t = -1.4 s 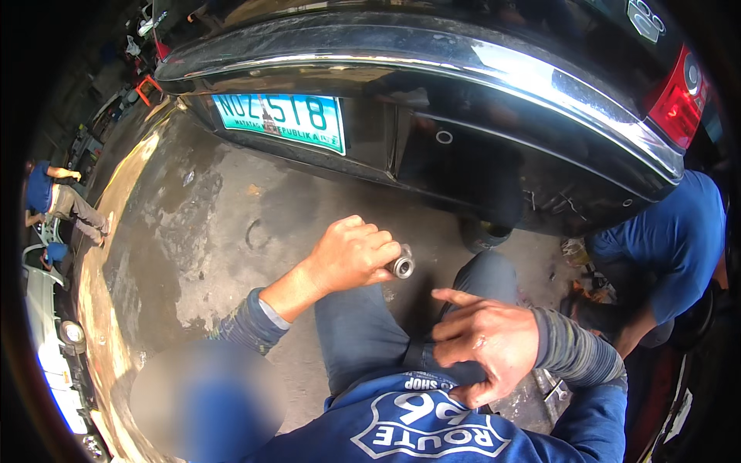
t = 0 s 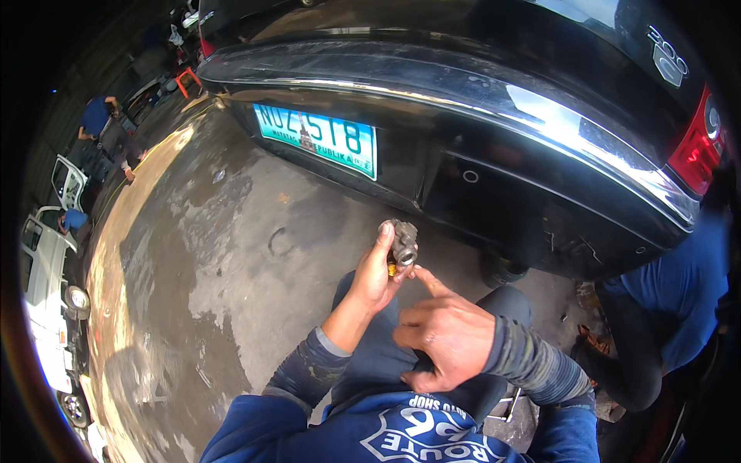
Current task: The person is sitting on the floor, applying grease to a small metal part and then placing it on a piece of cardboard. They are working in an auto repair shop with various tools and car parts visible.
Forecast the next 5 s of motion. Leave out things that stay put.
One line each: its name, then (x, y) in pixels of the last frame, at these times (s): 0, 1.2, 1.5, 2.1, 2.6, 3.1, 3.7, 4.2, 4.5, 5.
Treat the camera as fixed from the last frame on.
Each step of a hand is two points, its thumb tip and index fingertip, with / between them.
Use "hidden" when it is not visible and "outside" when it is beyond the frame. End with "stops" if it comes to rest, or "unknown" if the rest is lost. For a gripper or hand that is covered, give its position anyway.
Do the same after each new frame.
small metal brake wheel cylinder: (402, 244) (412, 284) (422, 296) (394, 262) (400, 249) (380, 251) (387, 256) (410, 253) (423, 258) (425, 252)
left hand: (385, 222)/(414, 243) (418, 265)/(416, 282) (427, 279)/(422, 295) (394, 243)/(397, 260) (393, 232)/(400, 247) (373, 234)/(380, 251) (382, 237)/(388, 250) (403, 236)/(412, 251) (417, 238)/(425, 253) (420, 244)/(430, 250)
right hand: (414, 377)/(418, 350) (539, 268)/(535, 266) (522, 249)/(523, 248) (525, 274)/(516, 278) (447, 282)/(437, 287) (439, 286)/(430, 288) (446, 292)/(439, 287) (461, 271)/(453, 292) (410, 309)/(420, 306) (412, 285)/(420, 286)

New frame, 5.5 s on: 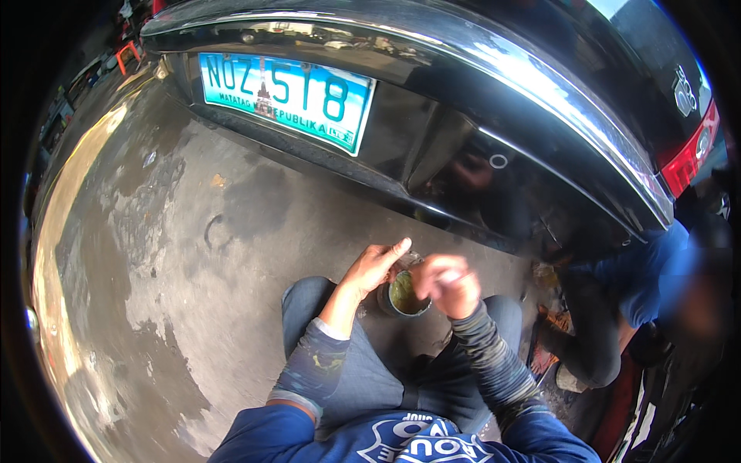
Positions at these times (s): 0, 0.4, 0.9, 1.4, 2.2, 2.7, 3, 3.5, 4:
small metal brake wheel cylinder: (408, 259) (417, 266) (423, 262) (411, 248) (430, 260) (429, 260) (410, 252) (423, 264) (435, 259)
left hand: (409, 243)/(411, 259) (420, 248)/(417, 267) (420, 248)/(422, 262) (397, 230)/(410, 247) (427, 250)/(422, 260) (428, 247)/(418, 258) (399, 229)/(408, 248) (419, 247)/(421, 260) (432, 248)/(432, 257)
right hand: (441, 274)/(431, 290) (476, 269)/(447, 285) (522, 256)/(481, 275) (451, 312)/(445, 253) (450, 299)/(461, 278) (441, 297)/(453, 275) (447, 332)/(449, 317) (421, 347)/(425, 328) (497, 299)/(466, 305)

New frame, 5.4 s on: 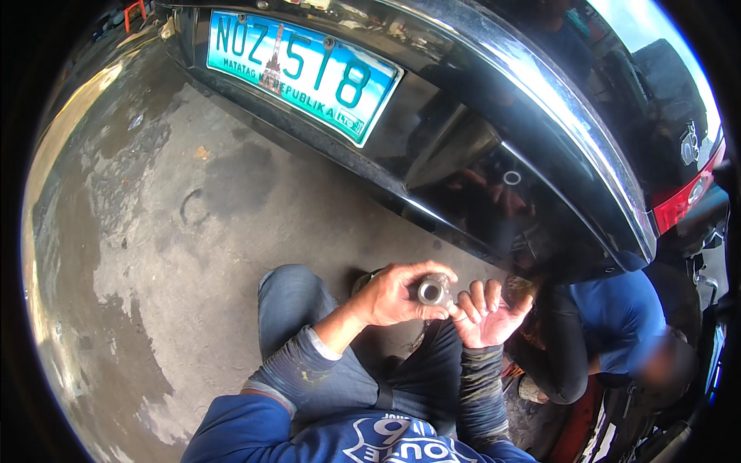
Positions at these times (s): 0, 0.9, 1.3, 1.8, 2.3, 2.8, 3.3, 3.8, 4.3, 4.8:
small metal brake wheel cylinder: (432, 292) (430, 285) (428, 292) (350, 224) (348, 231) (346, 242) (349, 248) (356, 244) (364, 244) (474, 341)
left hand: (445, 320)/(453, 278) (422, 286)/(438, 260) (415, 297)/(436, 274) (364, 236)/(354, 224) (365, 243)/(356, 235) (362, 254)/(354, 246) (366, 259)/(358, 253) (372, 256)/(360, 252) (379, 255)/(366, 254) (479, 375)/(456, 348)
right hand: (537, 295)/(495, 312) (499, 304)/(465, 307) (436, 344)/(439, 337) (384, 270)/(376, 287) (380, 280)/(373, 278) (378, 281)/(372, 278) (375, 280)/(369, 276) (383, 279)/(374, 276) (465, 273)/(444, 280) outside

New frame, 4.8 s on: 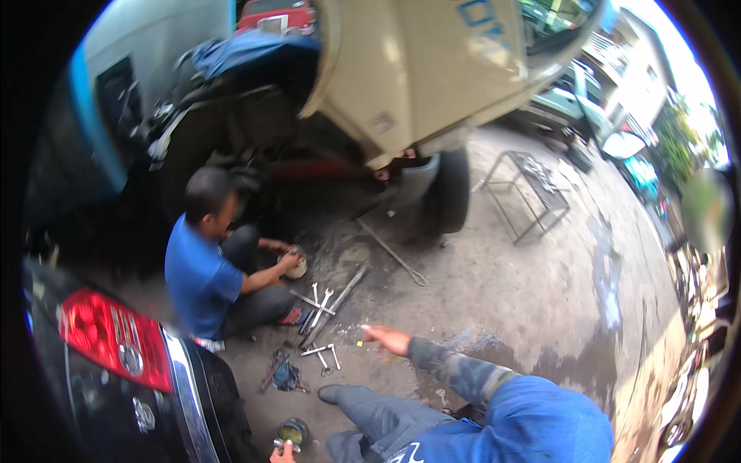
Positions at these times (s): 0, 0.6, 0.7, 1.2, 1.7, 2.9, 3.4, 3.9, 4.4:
small metal brake wheel cylinder: (281, 444) (428, 374) (449, 359) (525, 295) (582, 267) (603, 210) (605, 208) (600, 187) (599, 167)
left hand: (291, 442)/(287, 442) (374, 411)/(359, 412) (400, 390)/(384, 394) (534, 298)/(515, 298) (588, 269)/(576, 269) (606, 210)/(600, 211) (607, 207)/(605, 210) (601, 186)/(599, 190) (599, 166)/(599, 169)
right hand: (361, 325)/(360, 333) (583, 383)/(575, 389) (591, 376)/(584, 381) (646, 337)/(637, 334) (618, 367)/(606, 375) (668, 215)/(661, 208) (658, 199)/(652, 195) (644, 186)/(638, 185) (632, 171)/(627, 172)

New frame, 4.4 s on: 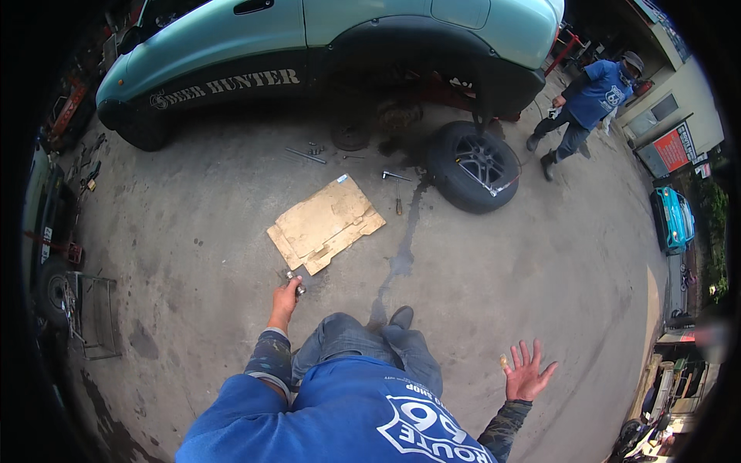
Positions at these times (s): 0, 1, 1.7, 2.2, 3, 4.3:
small metal brake wheel cylinder: (295, 284) (314, 248) (282, 259) (283, 253) (335, 183) (454, 158)
left hand: (300, 278)/(300, 291) (314, 244)/(320, 253) (282, 255)/(284, 265) (283, 249)/(283, 259) (337, 182)/(336, 192) (455, 154)/(443, 148)
right hand: (557, 367)/(535, 343) (400, 151)/(391, 163) (399, 149)/(391, 154) (398, 148)/(390, 154) (429, 140)/(413, 140) (505, 174)/(495, 160)

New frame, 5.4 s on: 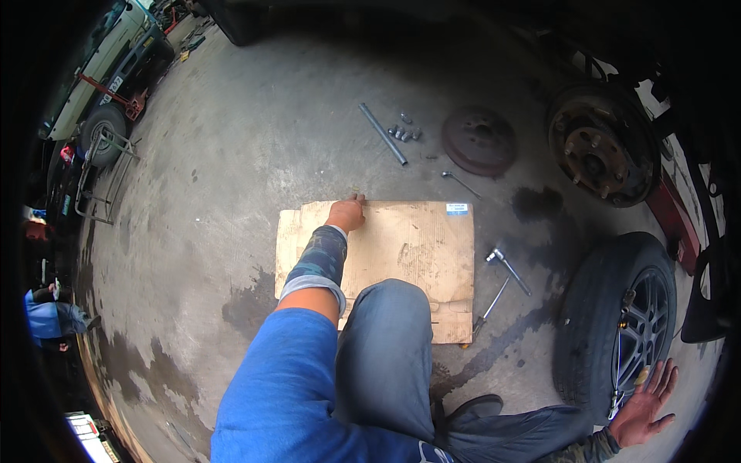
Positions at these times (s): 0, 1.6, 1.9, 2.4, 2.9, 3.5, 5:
flattened brown cardboard sheet: (377, 266) (312, 200) (352, 201) (384, 242) (378, 250) stops
left hand: (361, 218)/(362, 196) (226, 248)/(218, 245) (231, 226)/(221, 214) (343, 187)/(339, 174) (364, 203)/(369, 205) (348, 215)/(349, 220) (345, 219)/(343, 213)
right hand: (677, 412)/(676, 369) (679, 344)/(667, 306) (680, 340)/(666, 300) (665, 315)/(641, 277) (639, 315)/(607, 286) (501, 217)/(462, 204) unknown

